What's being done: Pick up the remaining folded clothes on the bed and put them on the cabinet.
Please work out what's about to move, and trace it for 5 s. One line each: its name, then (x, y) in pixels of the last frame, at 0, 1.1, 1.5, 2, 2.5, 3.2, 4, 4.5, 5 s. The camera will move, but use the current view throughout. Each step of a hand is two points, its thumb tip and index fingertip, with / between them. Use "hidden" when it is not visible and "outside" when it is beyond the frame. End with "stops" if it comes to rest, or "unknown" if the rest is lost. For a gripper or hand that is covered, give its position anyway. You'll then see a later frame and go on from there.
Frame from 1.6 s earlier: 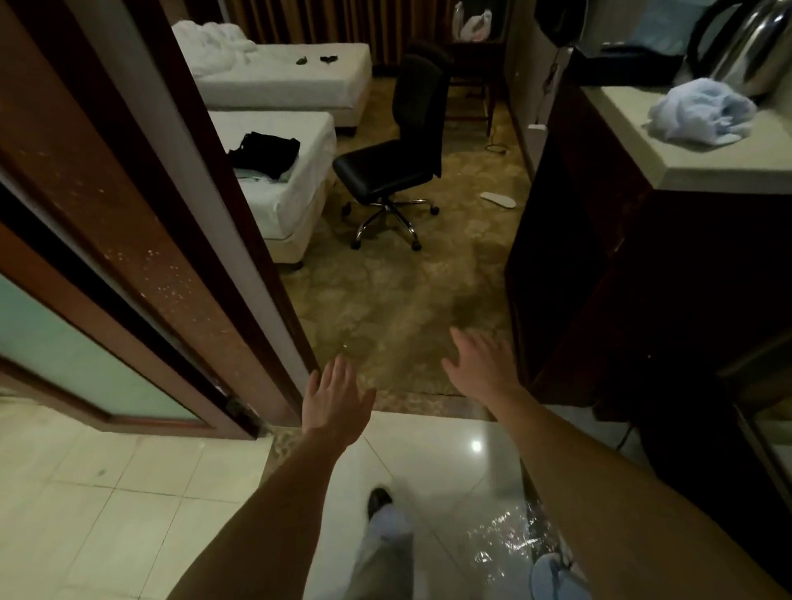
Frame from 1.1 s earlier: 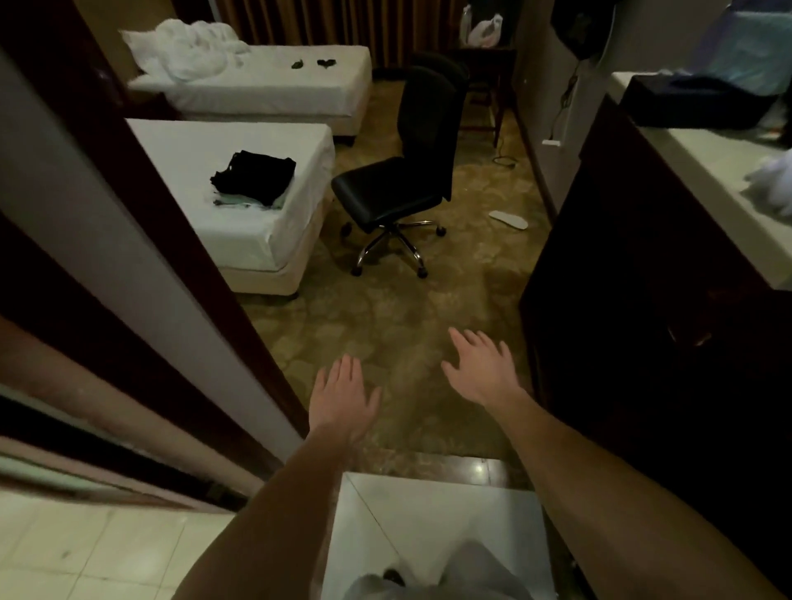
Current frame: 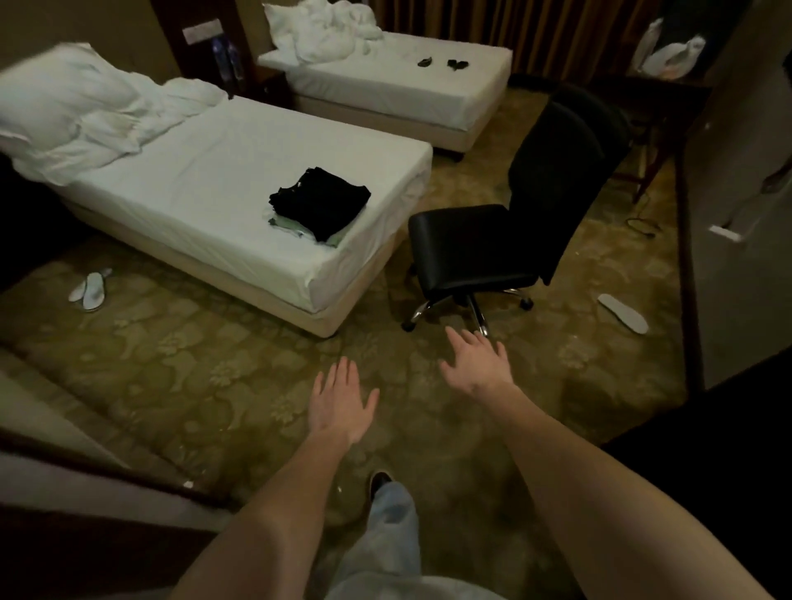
stack of folded clothes with black shirt on top: (321, 203) (321, 203) (321, 203) (321, 203) (321, 200) (327, 224) stops
left hand: (376, 384)/(351, 355) (336, 203)/(313, 203) (326, 181)/(303, 182) (308, 166)/(290, 170) (305, 186)/(287, 197) (312, 206)/(302, 220) (307, 200)/(301, 224) (310, 198)/(309, 209) (312, 206)/(304, 212)
right hand: (439, 358)/(449, 321) (369, 172)/(366, 161) (347, 157)/(343, 148) (323, 147)/(319, 140) (320, 163)/(321, 158) (324, 190)/(331, 188) (326, 189)/(326, 189) (330, 192)/(323, 193) (321, 189)/(327, 190)

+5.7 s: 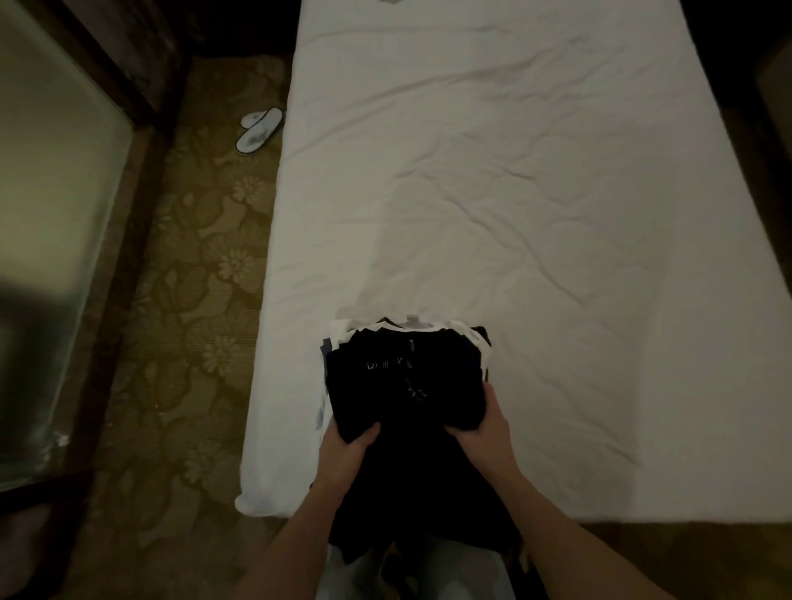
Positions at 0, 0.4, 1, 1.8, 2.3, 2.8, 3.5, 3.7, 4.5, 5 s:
stack of folded clothes with black shirt on top: (411, 430) (425, 448) (382, 471) (238, 484) (357, 422) (352, 414) (222, 439) (156, 482) outside outside
left hand: (386, 422)/(359, 404) (386, 450)/(357, 423) (311, 477)/(302, 439) (146, 488)/(148, 443) (302, 423)/(300, 393) (314, 412)/(297, 394) (133, 466)/(145, 455) (40, 543)/(56, 526) outside unknown
right hand: (442, 422)/(464, 381) (463, 424)/(484, 384) (426, 436)/(448, 394) (280, 432)/(313, 387) (398, 418)/(416, 389) (388, 403)/(403, 376) (253, 389)/(279, 359) (181, 418)/(212, 382) outside outside

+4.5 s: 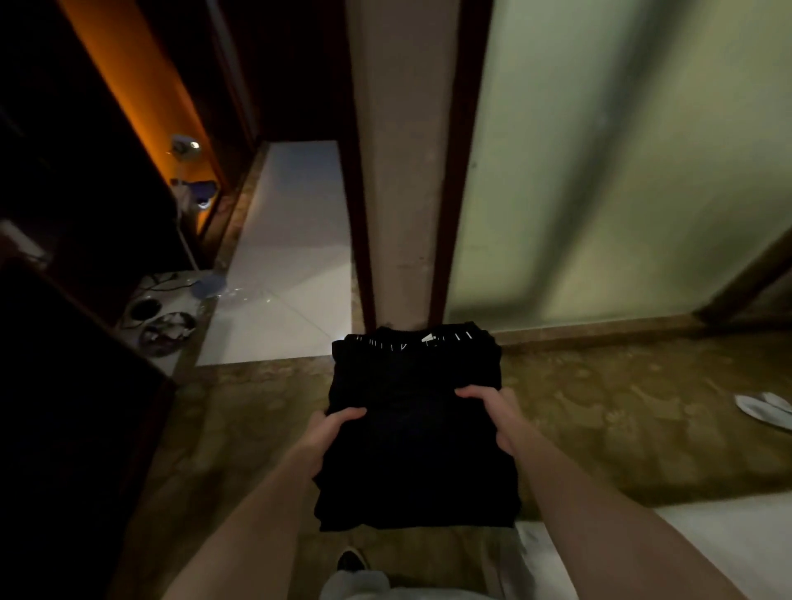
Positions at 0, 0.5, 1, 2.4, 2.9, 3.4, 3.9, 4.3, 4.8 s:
stack of folded clothes with black shirt on top: (418, 427) (304, 370) (284, 305) (232, 183) (247, 150) (247, 119) (246, 98) (250, 84) (224, 86)
left hand: (368, 412)/(347, 416) (252, 366)/(245, 375) (238, 291)/(228, 316) (204, 172)/(206, 185) (219, 139)/(222, 150) (220, 113)/(225, 118) (224, 93)/(224, 92) (229, 79)/(231, 79) (204, 84)/(206, 95)
right hand: (454, 397)/(462, 391) (325, 334)/(349, 333) (304, 271)/(318, 274) (251, 166)/(260, 171) (264, 134)/(275, 143) (261, 105)/(270, 114) (258, 85)/(266, 92) (258, 71)/(265, 79) (224, 71)/(231, 81)

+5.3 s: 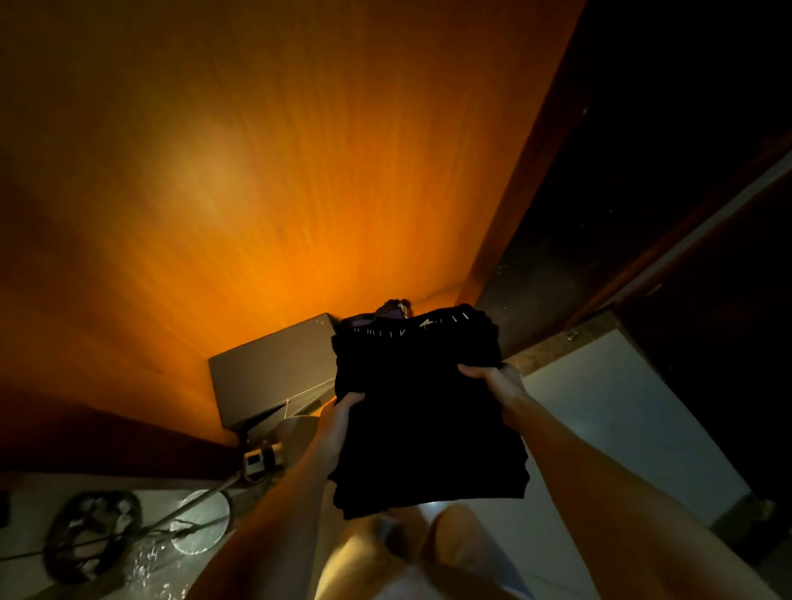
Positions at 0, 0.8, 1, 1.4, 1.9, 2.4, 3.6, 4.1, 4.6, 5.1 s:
stack of folded clothes with black shirt on top: (424, 408) (414, 349) (403, 353) (393, 353) (386, 350) (392, 352) stops
left hand: (358, 399)/(368, 405) (379, 356)/(375, 366) (366, 358)/(367, 362) (367, 352)/(368, 353) (359, 345)/(349, 347) (386, 348)/(376, 334) (386, 343)/(367, 327) (382, 324)/(357, 309) (373, 337)/(341, 328) (336, 450)/(293, 451)
right hand: (463, 370)/(467, 366) (421, 325)/(421, 327) (410, 327)/(416, 327) (404, 324)/(413, 322) (396, 323)/(407, 319) (389, 341)/(391, 326) (390, 333)/(388, 315) (392, 304)/(390, 278) (398, 302)/(394, 272) (359, 381)/(336, 350)

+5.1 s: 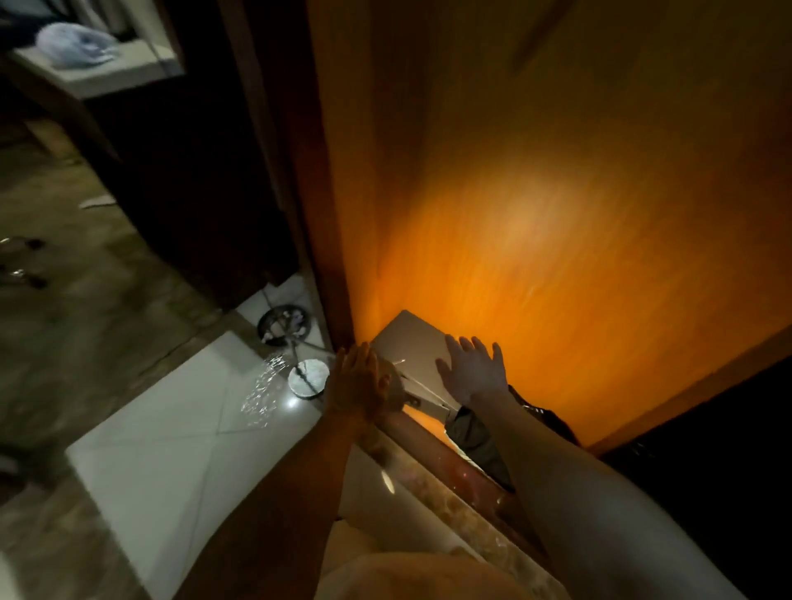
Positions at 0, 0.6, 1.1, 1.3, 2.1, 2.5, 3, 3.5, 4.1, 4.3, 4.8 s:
left hand: (386, 370)/(372, 346) (167, 412)/(144, 394) (21, 433)/outside (1, 414)/outside outside outside outside outside outside outside outside
right hand: (438, 359)/(450, 334) (224, 363)/(235, 344) (73, 374)/(79, 344) (64, 357)/(70, 333) outside outside outside outside outside outside outside

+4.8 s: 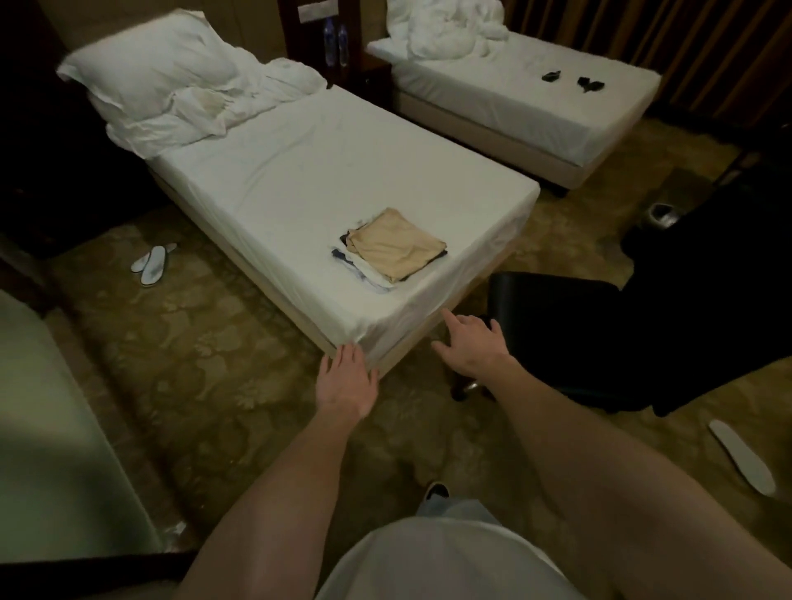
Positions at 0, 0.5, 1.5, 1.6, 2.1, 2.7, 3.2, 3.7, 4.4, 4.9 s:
stack of folded clothes with beige shirt on top: (392, 246) (392, 246) (392, 246) (392, 246) (392, 246) (393, 251) (385, 220) (349, 176) (310, 207) (346, 326)
left hand: (375, 362)/(356, 338) (392, 280)/(373, 274) (370, 210)/(350, 212) (373, 212)/(353, 216) (375, 237)/(353, 247) (375, 244)/(358, 268) (363, 212)/(347, 235) (325, 171)/(302, 197) (282, 209)/(256, 261) (354, 350)/(347, 405)
right hand: (433, 340)/(443, 309) (442, 264)/(447, 246) (401, 192)/(404, 183) (401, 194)/(403, 186) (404, 214)/(406, 207) (395, 235)/(408, 239) (389, 202)/(391, 211) (346, 149)/(351, 158) (286, 169)/(278, 183) (300, 301)/(279, 318)

